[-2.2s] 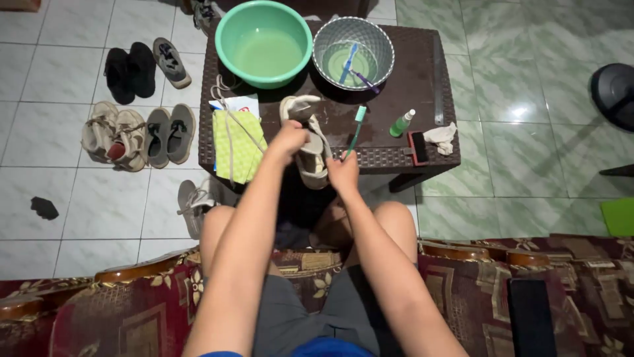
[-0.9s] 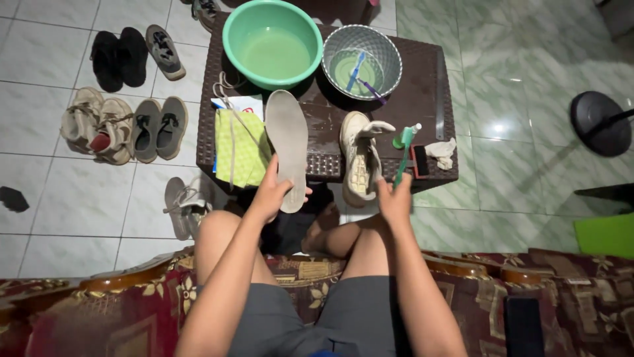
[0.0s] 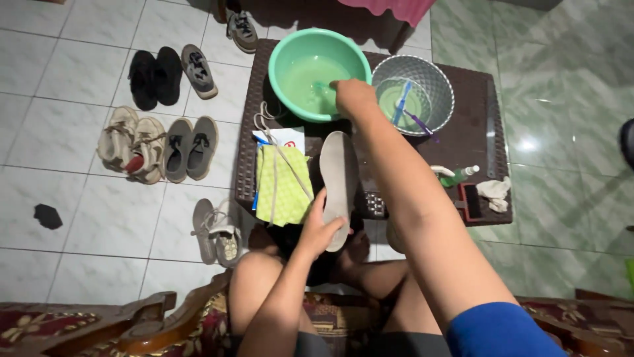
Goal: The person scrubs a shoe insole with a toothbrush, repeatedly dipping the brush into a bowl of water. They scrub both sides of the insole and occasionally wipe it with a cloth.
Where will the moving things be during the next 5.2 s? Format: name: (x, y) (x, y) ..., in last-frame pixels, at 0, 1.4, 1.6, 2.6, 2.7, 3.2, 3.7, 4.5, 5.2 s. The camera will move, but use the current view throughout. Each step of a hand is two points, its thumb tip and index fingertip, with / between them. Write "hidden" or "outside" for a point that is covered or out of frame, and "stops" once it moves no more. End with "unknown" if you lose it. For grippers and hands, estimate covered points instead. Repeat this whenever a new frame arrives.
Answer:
grey shoe insole: (339, 188) (334, 201) stops
green toothbrush: (331, 87) (350, 210) (347, 175) (344, 213) (349, 185) (356, 209) (363, 221) (357, 225) (354, 216)
left hand: (346, 218)/(328, 187) (333, 218)/(326, 201) stops
right hand: (343, 95)/(330, 87) (360, 230)/(349, 207) (357, 202)/(344, 178) (358, 236)/(344, 213) (359, 208)/(348, 183) (362, 233)/(355, 208) (369, 250)/(363, 223) (357, 254)/(350, 222) (359, 245)/(353, 215)

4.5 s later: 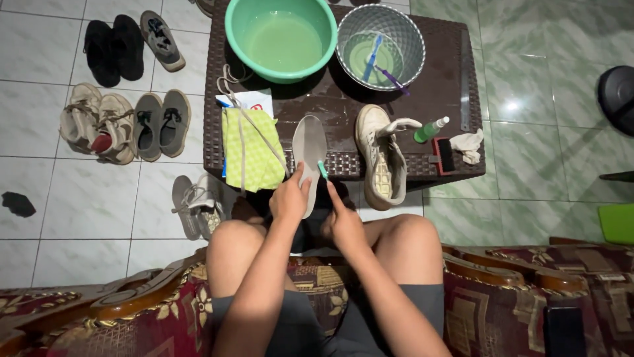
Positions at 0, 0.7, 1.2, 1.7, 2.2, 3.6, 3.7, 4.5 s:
green toothbrush: (329, 182) (326, 174) (318, 154) (305, 132) (314, 154) (314, 153) (313, 147) (309, 145)
right hand: (330, 211)/(323, 180) (333, 202)/(325, 174) (325, 178)/(316, 154) (305, 161)/(302, 128) (322, 179)/(314, 152) (321, 176)/(312, 152) (321, 171)/(311, 148) (317, 166)/(305, 145)

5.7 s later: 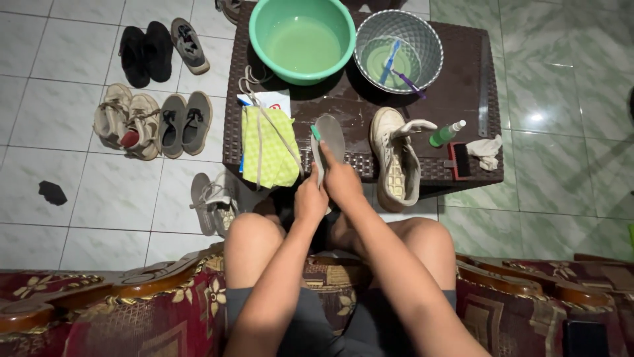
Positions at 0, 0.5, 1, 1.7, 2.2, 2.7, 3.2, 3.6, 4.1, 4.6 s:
green toothbrush: (323, 145) (337, 182) (325, 50) (336, 76) (337, 162) (343, 163) (331, 142) (336, 173) (337, 180) (341, 129)
right hand: (328, 168)/(319, 142) (344, 205)/(335, 178) (330, 65)/(321, 49) (345, 96)/(338, 73) (345, 186)/(339, 166) (347, 191)/(345, 170) (336, 164)/(330, 146) (348, 199)/(340, 179) (347, 207)/(340, 184) (351, 154)/(342, 131)

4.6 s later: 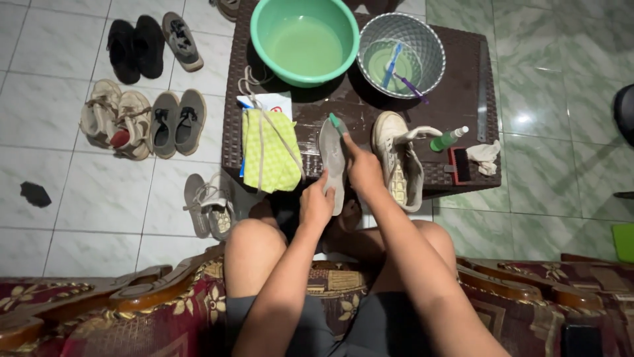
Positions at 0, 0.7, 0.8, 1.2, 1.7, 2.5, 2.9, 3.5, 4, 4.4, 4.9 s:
green toothbrush: (343, 133) (344, 130) (346, 134) (352, 181) (338, 152) (333, 168) (333, 147) (346, 157) (344, 176) (344, 149) (339, 176)
right hand: (353, 158)/(344, 135) (351, 150)/(345, 129) (352, 157)/(347, 135) (356, 209)/(353, 186) (340, 174)/(338, 156) (338, 192)/(335, 172) (338, 169)/(334, 150) (350, 180)/(348, 161) (350, 203)/(346, 183) (348, 171)/(343, 152) (346, 206)/(342, 182)

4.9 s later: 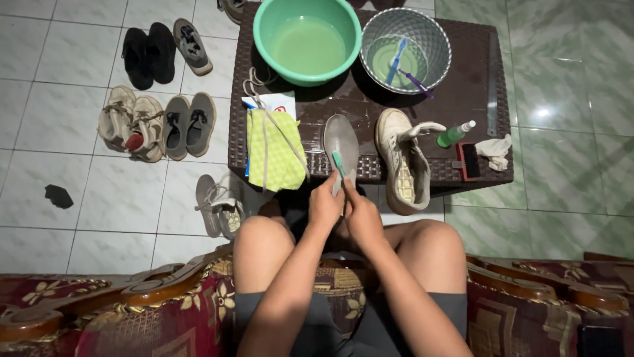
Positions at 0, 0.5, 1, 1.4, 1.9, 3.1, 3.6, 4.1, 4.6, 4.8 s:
green toothbrush: (343, 174) (336, 143) (349, 147) (345, 161) (351, 146) (343, 176) (357, 161) (357, 174) (346, 193) (347, 177)
right hand: (350, 203)/(346, 179) (342, 164)/(337, 146) (355, 171)/(348, 151) (350, 187)/(346, 168) (357, 168)/(352, 148) (351, 204)/(346, 180) (360, 185)/(357, 164) (359, 199)/(358, 176) (352, 221)/(348, 197) (353, 202)/(349, 179)

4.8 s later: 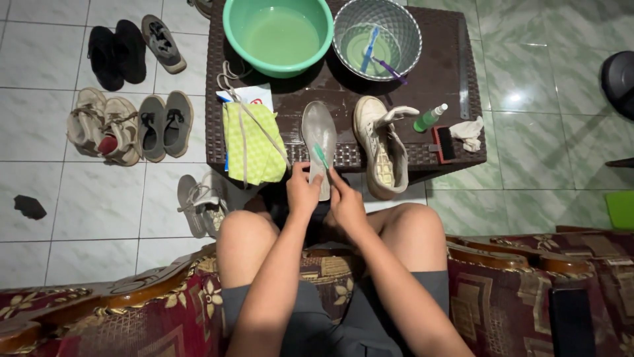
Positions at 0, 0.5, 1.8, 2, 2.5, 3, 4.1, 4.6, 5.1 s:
grey shoe insole: (319, 149) (319, 148) (317, 139) (317, 140) (315, 136) (315, 128) (312, 124) (313, 123) (318, 122)
green toothbrush: (327, 166) (326, 165) (338, 159) (334, 162) (335, 174) (329, 184) (329, 182) (330, 164) (326, 149)
left hand: (319, 176)/(309, 165) (321, 177)/(309, 170) (324, 180)/(307, 181) (320, 186)/(324, 188) (318, 180)/(321, 183) (312, 171)/(313, 174) (314, 168)/(315, 170) stops
right hand: (334, 190)/(329, 168) (336, 188)/(330, 168) (347, 184)/(340, 163) (343, 185)/(336, 165) (347, 200)/(337, 178) (339, 212)/(330, 188) (339, 210)/(332, 187) (339, 188)/(332, 165) (337, 172)/(329, 152)

